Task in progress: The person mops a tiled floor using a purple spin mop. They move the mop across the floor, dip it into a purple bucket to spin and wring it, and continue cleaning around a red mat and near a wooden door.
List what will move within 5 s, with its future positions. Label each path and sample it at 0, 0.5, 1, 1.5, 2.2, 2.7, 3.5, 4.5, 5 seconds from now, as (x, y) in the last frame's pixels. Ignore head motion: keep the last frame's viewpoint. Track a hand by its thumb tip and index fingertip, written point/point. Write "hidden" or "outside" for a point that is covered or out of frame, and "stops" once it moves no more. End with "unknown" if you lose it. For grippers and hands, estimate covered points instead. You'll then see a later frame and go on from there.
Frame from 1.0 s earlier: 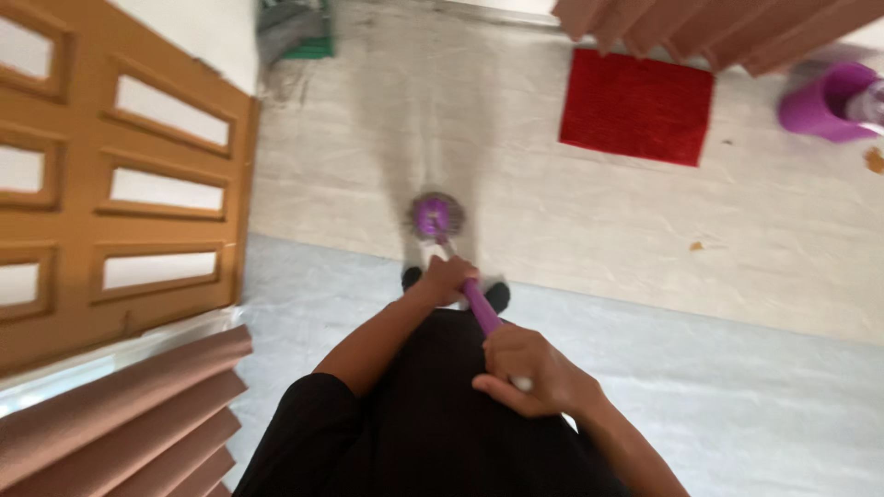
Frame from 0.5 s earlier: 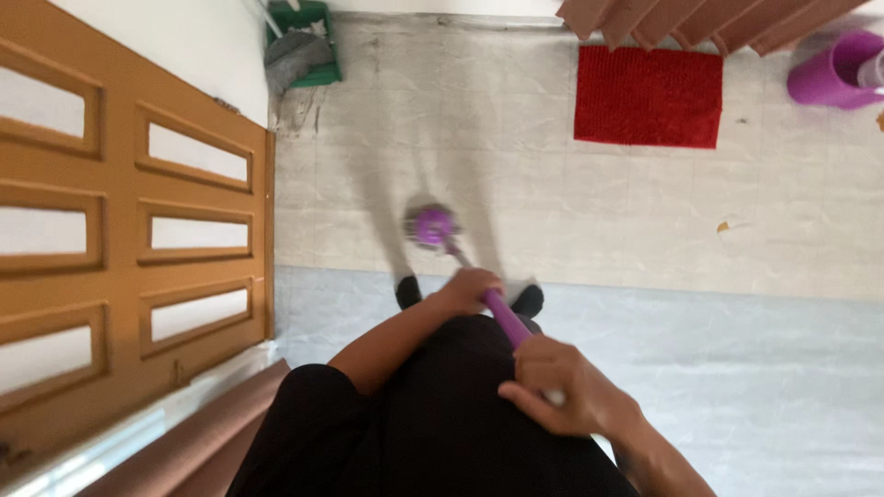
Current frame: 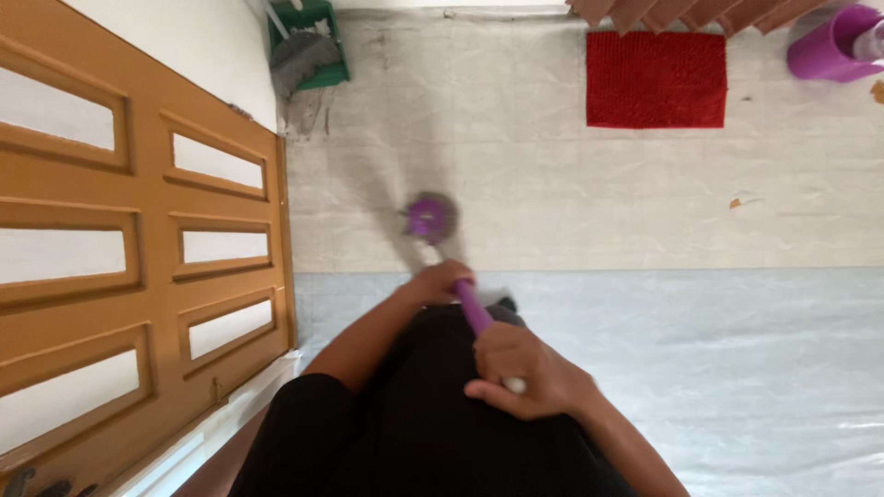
purple spin mop: (466, 294) (481, 309) (467, 340) (495, 357) (465, 352) (517, 355) (337, 350) (254, 286) (275, 288)
left hand: (463, 298)/(473, 287) (484, 307)/(489, 296) (464, 328)/(464, 319) (494, 347)/(500, 338) (467, 343)/(469, 340) (515, 345)/(519, 340) (372, 327)/(369, 325) (304, 269)/(304, 273) (323, 274)/(320, 274)
right hand: (467, 392)/(501, 387) (477, 407)/(508, 415) (495, 432)/(529, 434) (480, 483)/(518, 481) (460, 446)/(480, 468) (508, 471)/(540, 487) (303, 452)/(339, 448) (176, 374)/(214, 372) (220, 369)/(256, 375)

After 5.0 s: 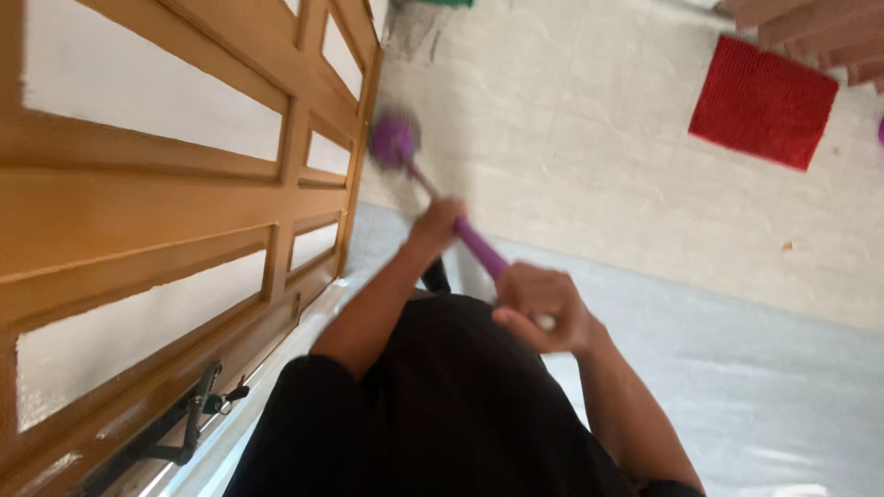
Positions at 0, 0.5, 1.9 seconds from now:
purple spin mop: (464, 231) (525, 308) (443, 401)
left hand: (465, 222)/(462, 221) (527, 290)/(523, 284) (445, 352)/(440, 352)
right hand: (493, 314)/(527, 328) (525, 406)/(564, 422) outside

